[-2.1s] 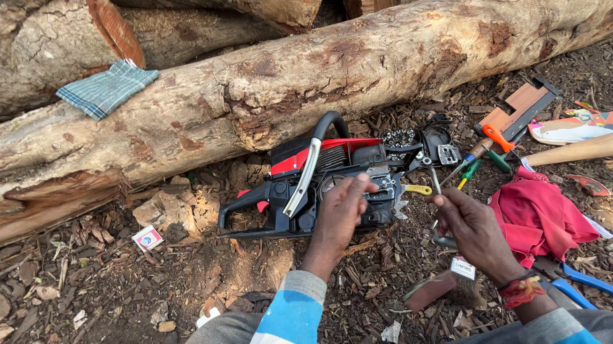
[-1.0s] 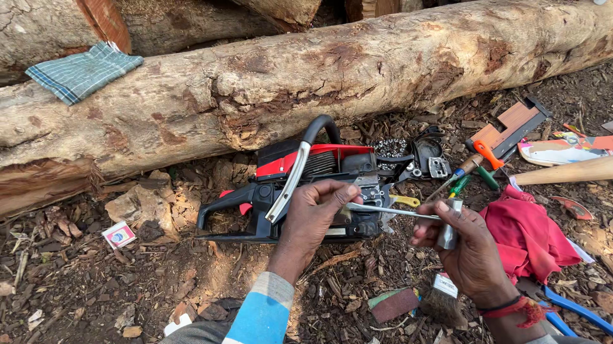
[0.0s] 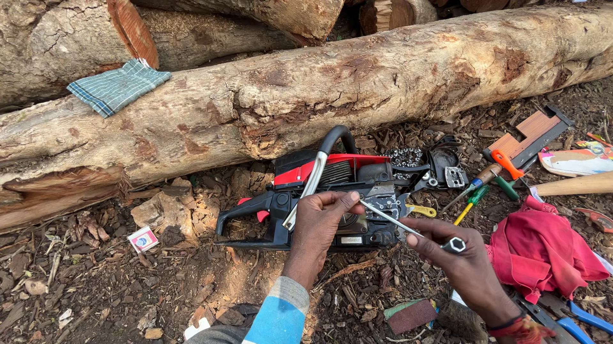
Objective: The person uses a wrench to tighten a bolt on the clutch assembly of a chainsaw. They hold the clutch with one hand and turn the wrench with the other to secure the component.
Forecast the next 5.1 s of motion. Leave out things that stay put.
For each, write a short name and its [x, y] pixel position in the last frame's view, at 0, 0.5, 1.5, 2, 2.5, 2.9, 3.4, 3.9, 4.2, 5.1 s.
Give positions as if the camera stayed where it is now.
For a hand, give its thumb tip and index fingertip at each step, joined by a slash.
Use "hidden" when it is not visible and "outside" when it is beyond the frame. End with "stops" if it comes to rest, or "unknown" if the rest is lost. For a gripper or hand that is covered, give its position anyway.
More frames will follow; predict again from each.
silver T-shaped socket wrench: [406, 227] [401, 235] [403, 235] [404, 235] [414, 240] [412, 235] [401, 221] [407, 220] [398, 224] [408, 227]
left hand: [357, 198]/[357, 199] [356, 199]/[353, 199] [355, 204]/[355, 198] [356, 206]/[354, 200] [341, 202]/[324, 187] [355, 232]/[339, 188] [365, 243]/[366, 206] [354, 248]/[353, 190] [354, 248]/[352, 191] [352, 246]/[348, 191]
right hand: [412, 244]/[404, 225] [398, 247]/[396, 226] [400, 246]/[394, 224] [402, 246]/[396, 227] [411, 250]/[409, 237] [427, 235]/[414, 235] [425, 194]/[423, 216] [432, 182]/[457, 215] [423, 191]/[443, 220] [424, 196]/[441, 224]

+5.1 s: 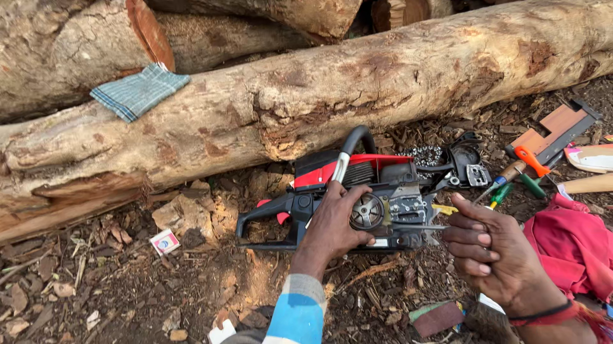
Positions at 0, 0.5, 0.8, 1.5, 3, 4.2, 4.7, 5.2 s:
silver T-shaped socket wrench: [431, 227] [418, 231] [419, 233] [424, 233] [427, 235] [422, 238] [409, 235] [425, 237]
right hand: [447, 196]/[467, 224] [444, 201]/[464, 231] [442, 202]/[463, 232] [441, 206]/[458, 236] [439, 207]/[459, 235] [431, 210]/[451, 238] stops

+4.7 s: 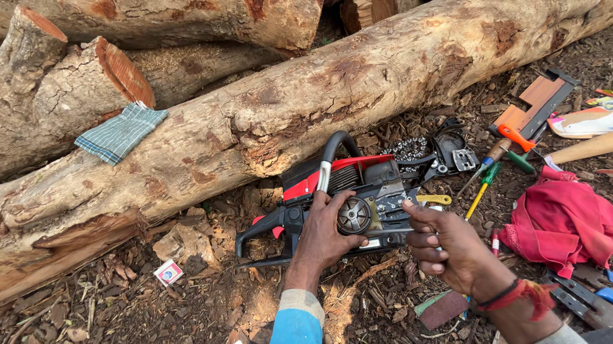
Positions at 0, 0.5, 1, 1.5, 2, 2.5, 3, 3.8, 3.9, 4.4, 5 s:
silver T-shaped socket wrench: [404, 230] [420, 230] [400, 241] [417, 232] [421, 229] [424, 233] [408, 237] [420, 239] [401, 240] [417, 240] [407, 242]
left hand: [369, 248]/[352, 194] [363, 248]/[352, 193] [357, 247]/[350, 189] [362, 248]/[354, 190] [360, 245]/[343, 194] [362, 244]/[344, 197] [363, 244]/[345, 201] [362, 246]/[343, 200] [361, 245]/[345, 202] [350, 238]/[343, 200] [345, 237]/[344, 198]
right hand: [418, 203]/[440, 227] [422, 202]/[442, 228] [412, 212]/[436, 241] [429, 229]/[414, 232] [433, 225]/[439, 237] [436, 230]/[423, 231] [424, 231]/[415, 233] [420, 235]/[414, 236] [416, 235]/[410, 238] [417, 240]/[409, 237] [409, 241]/[402, 240]

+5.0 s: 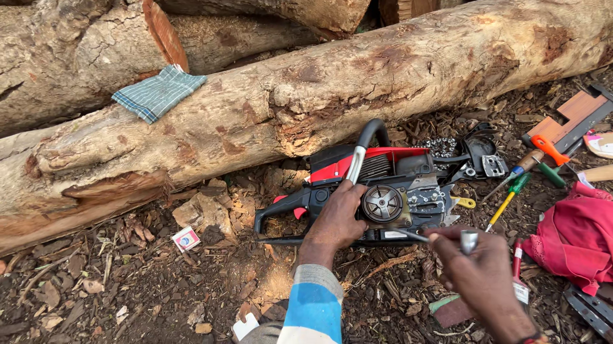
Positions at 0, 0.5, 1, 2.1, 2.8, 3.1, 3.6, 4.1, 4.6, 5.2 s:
silver T-shaped socket wrench: [426, 240] [420, 238] [428, 235] [419, 239] [407, 241] [408, 239] [419, 238] stops

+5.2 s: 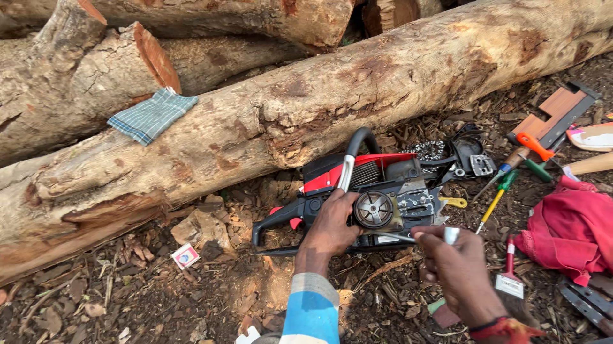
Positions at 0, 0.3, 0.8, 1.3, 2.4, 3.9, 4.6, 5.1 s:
silver T-shaped socket wrench: [412, 240] [424, 239] [410, 252] [410, 239] [409, 262] [390, 270] stops
left hand: [359, 232]/[360, 199] [359, 231]/[359, 197] [384, 237]/[368, 184] [384, 236]/[369, 185] [372, 230]/[365, 187] stops
right hand: [425, 236]/[416, 232] [436, 237]/[427, 230] [431, 294]/[416, 246] [416, 298]/[423, 238] [396, 287]/[407, 244] [391, 288]/[398, 250] [386, 287]/[396, 247] [395, 293]/[397, 248]

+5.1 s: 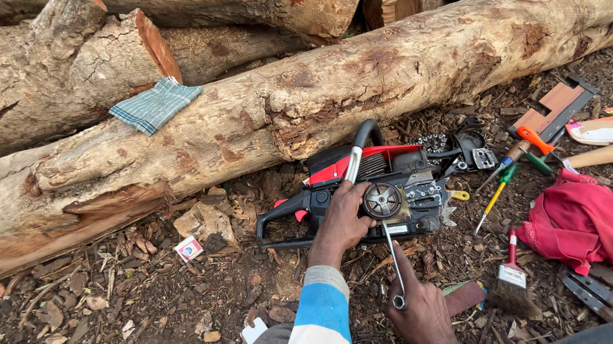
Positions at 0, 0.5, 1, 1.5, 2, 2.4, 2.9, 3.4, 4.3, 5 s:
silver T-shaped socket wrench: [395, 260] [391, 259] [396, 261] [387, 261] [389, 261] [388, 261] [404, 255] [440, 246] [446, 212] [437, 221]
left hand: [374, 225]/[368, 185] [376, 224]/[367, 182] [376, 223]/[367, 182] [374, 221]/[366, 181] [373, 224]/[366, 183] [374, 223]/[366, 182] [373, 225]/[364, 184] [377, 223]/[365, 180] [395, 234]/[367, 189] [398, 233]/[366, 188]
right hand: [397, 285]/[399, 241] [390, 281]/[395, 245] [390, 277]/[395, 251] [391, 278]/[391, 255] [392, 279]/[392, 258] [389, 282]/[391, 257] [398, 275]/[405, 254] [449, 251]/[443, 237] [459, 209]/[470, 218] [455, 213]/[459, 223]

